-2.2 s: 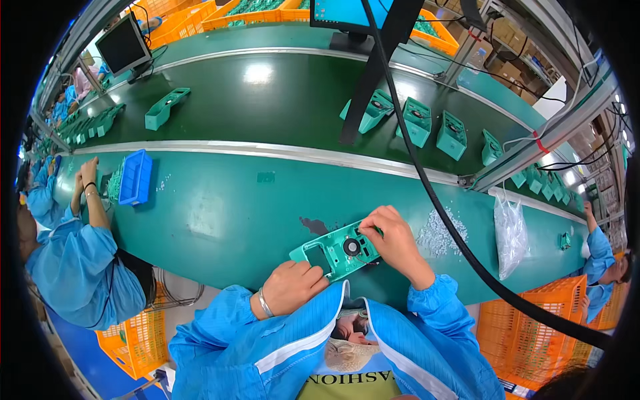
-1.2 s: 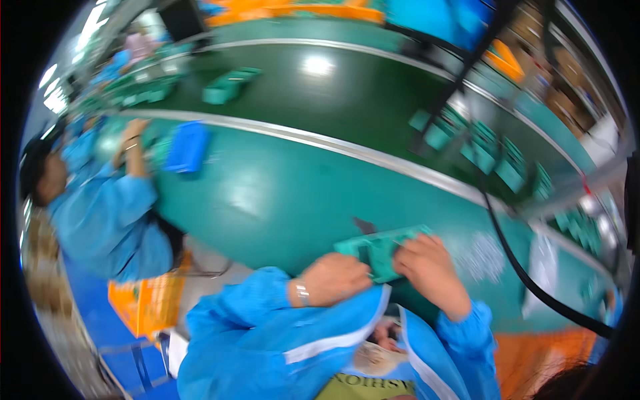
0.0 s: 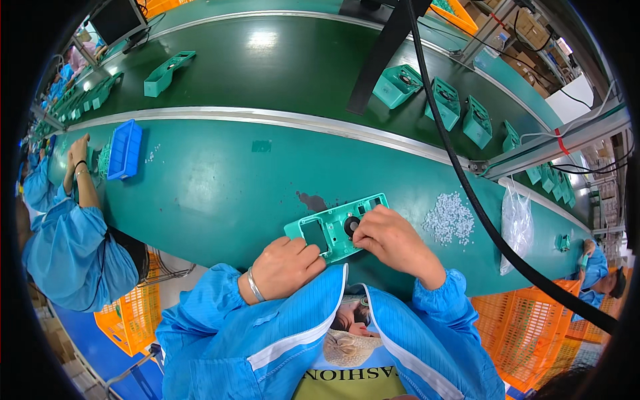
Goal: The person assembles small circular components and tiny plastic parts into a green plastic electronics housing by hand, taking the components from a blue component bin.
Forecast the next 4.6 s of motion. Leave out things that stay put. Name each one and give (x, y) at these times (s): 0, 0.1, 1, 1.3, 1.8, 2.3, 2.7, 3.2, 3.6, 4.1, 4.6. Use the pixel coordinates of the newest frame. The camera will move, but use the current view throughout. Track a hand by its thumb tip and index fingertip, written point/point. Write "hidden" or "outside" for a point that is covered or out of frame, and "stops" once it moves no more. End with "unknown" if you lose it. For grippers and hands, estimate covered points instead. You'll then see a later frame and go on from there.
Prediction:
green plastic housing with speaker: (337, 229) (336, 230) (332, 227) (319, 188) (347, 64) (370, 73) stops
green plastic housing with speaker: (167, 73) (167, 73) (167, 73) (167, 73) (167, 73) (167, 73) (167, 73) (167, 73) (167, 73) (176, 72) (211, 77)
left hand: (311, 271)/(312, 265) (311, 271)/(313, 266) (310, 270)/(312, 264) (291, 237)/(289, 234) (334, 85)/(328, 79) (297, 117)/(303, 102) (246, 155)/(251, 143) (240, 165)/(244, 156) (234, 159)/(237, 151) (189, 91)/(186, 80) (203, 108)/(199, 102)
right hand: (356, 246)/(357, 242) (356, 247)/(357, 243) (353, 241)/(354, 240) (377, 232)/(378, 223) (438, 223)/(441, 217) (423, 213)/(424, 212) (417, 208)/(419, 207) (420, 215)/(420, 213) (419, 214)/(417, 212) (420, 211)/(423, 210) (423, 220)/(425, 220)

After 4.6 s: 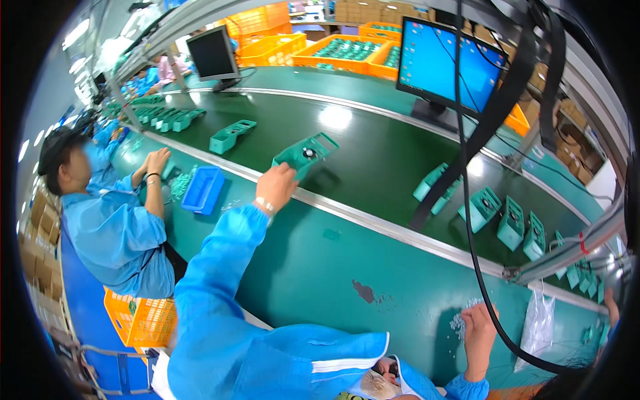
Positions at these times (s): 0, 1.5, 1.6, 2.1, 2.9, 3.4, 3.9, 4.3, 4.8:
green plastic housing with speaker: (305, 155) (381, 312) (381, 313) (384, 310) stops
left hand: (295, 183)/(293, 177) (348, 340)/(363, 331) stops
right hand: (465, 316)/(468, 316) (409, 302)/(411, 300) (409, 302)/(411, 300) (406, 315)/(403, 301) (417, 315)/(418, 301) (462, 310)/(465, 307) (463, 311)/(465, 309) (465, 313)/(464, 309) (410, 331)/(411, 326)

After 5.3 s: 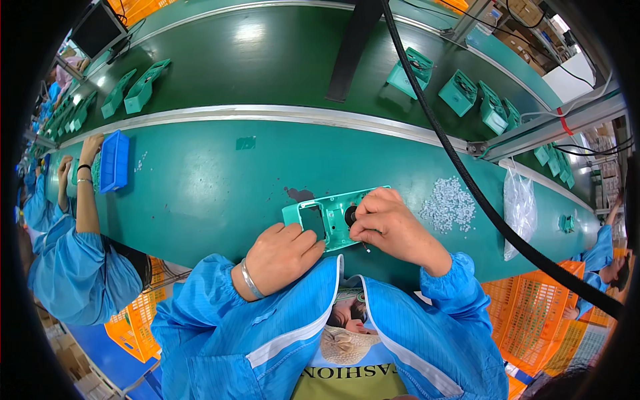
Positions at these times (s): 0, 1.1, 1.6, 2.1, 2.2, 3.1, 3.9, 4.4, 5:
green plastic housing with speaker: (336, 220) (333, 221) (331, 218) (307, 57) (333, 51) (354, 58) stops
green plastic housing with speaker: (145, 86) (145, 86) (145, 86) (145, 86) (145, 86) (146, 82) (309, 182) (303, 182) (303, 182)
left hand: (309, 258)/(317, 247) (306, 256)/(316, 246) (303, 251)/(312, 241) (303, 99)/(301, 92) (347, 81)/(340, 70) (165, 102)/(156, 95) (279, 223)/(283, 216) stops
right hand: (356, 240)/(356, 236) (355, 237)/(354, 234) (358, 231)/(357, 226) (343, 247)/(341, 240) (342, 241)/(339, 235) (340, 236)/(337, 231) (387, 218)/(389, 210) (402, 208)/(404, 206) (403, 208)/(405, 205)

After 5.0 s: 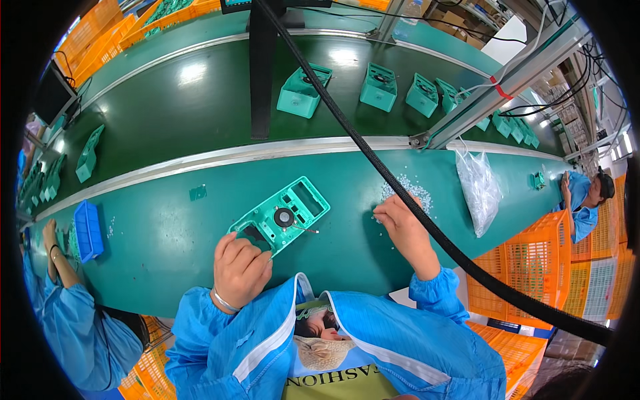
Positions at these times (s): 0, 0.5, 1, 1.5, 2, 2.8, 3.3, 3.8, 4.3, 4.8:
green plastic housing with speaker: (280, 218) (280, 226) (281, 234) (273, 246) (273, 245) (277, 237) (279, 234) stops
right hand: (377, 217)/(378, 214) (378, 220)/(378, 218) (342, 213)/(344, 210) (305, 217)/(303, 212) (305, 223)/(297, 214) (363, 217)/(361, 207) (372, 232)/(373, 228) stops

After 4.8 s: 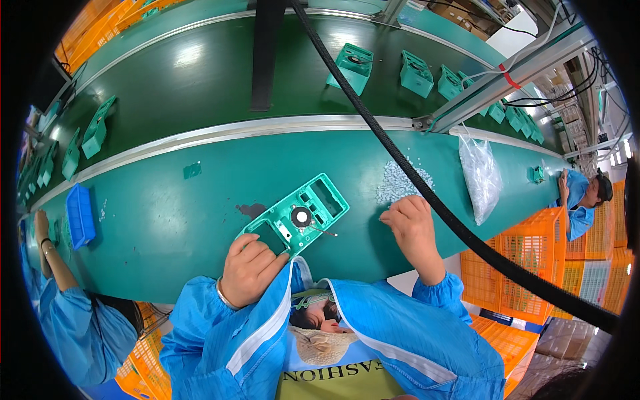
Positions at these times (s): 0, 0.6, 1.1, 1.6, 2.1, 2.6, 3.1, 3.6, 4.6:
green plastic housing with speaker: (294, 218) (288, 223) (288, 220) (289, 219) (288, 217) (284, 222) (274, 227) (268, 230) (265, 207)
left hand: (276, 267)/(283, 255) (280, 267)/(288, 256) (277, 266)/(284, 256) (277, 265)/(284, 257) (277, 264)/(283, 255) (276, 265)/(284, 255) (275, 266)/(282, 257) (274, 267)/(280, 257) (250, 241)/(253, 239)
right hand: (387, 221)/(386, 219) (389, 218)/(389, 216) (385, 219)/(386, 215) (385, 218)/(387, 213) (385, 219)/(385, 215) (384, 218)/(385, 215) (316, 237)/(314, 233) (313, 238)/(308, 236) (327, 233)/(326, 224)

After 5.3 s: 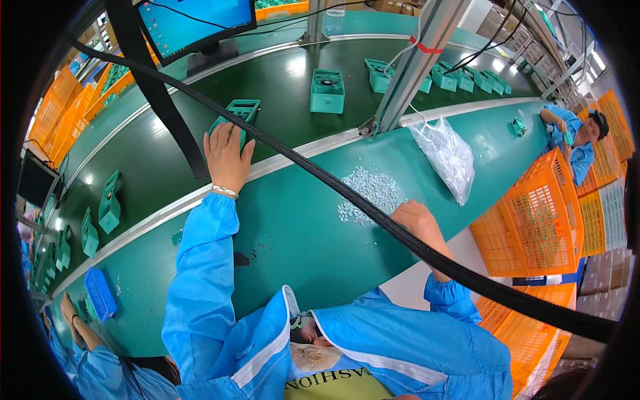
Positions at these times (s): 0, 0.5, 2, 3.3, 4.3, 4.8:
green plastic housing with speaker: (110, 201) (110, 201) (129, 197) (258, 280) (258, 266) (258, 266)
left hand: (247, 143)/(240, 129) (236, 211)/(236, 195) (145, 219)/(138, 217) (267, 317)/(269, 307) (257, 317)/(257, 306) (256, 316)/(256, 306)
right hand: (390, 227)/(393, 225) (376, 245)/(379, 242) (378, 233)/(378, 232) (272, 246)/(270, 244) (364, 235)/(365, 231) (371, 246)/(373, 241)

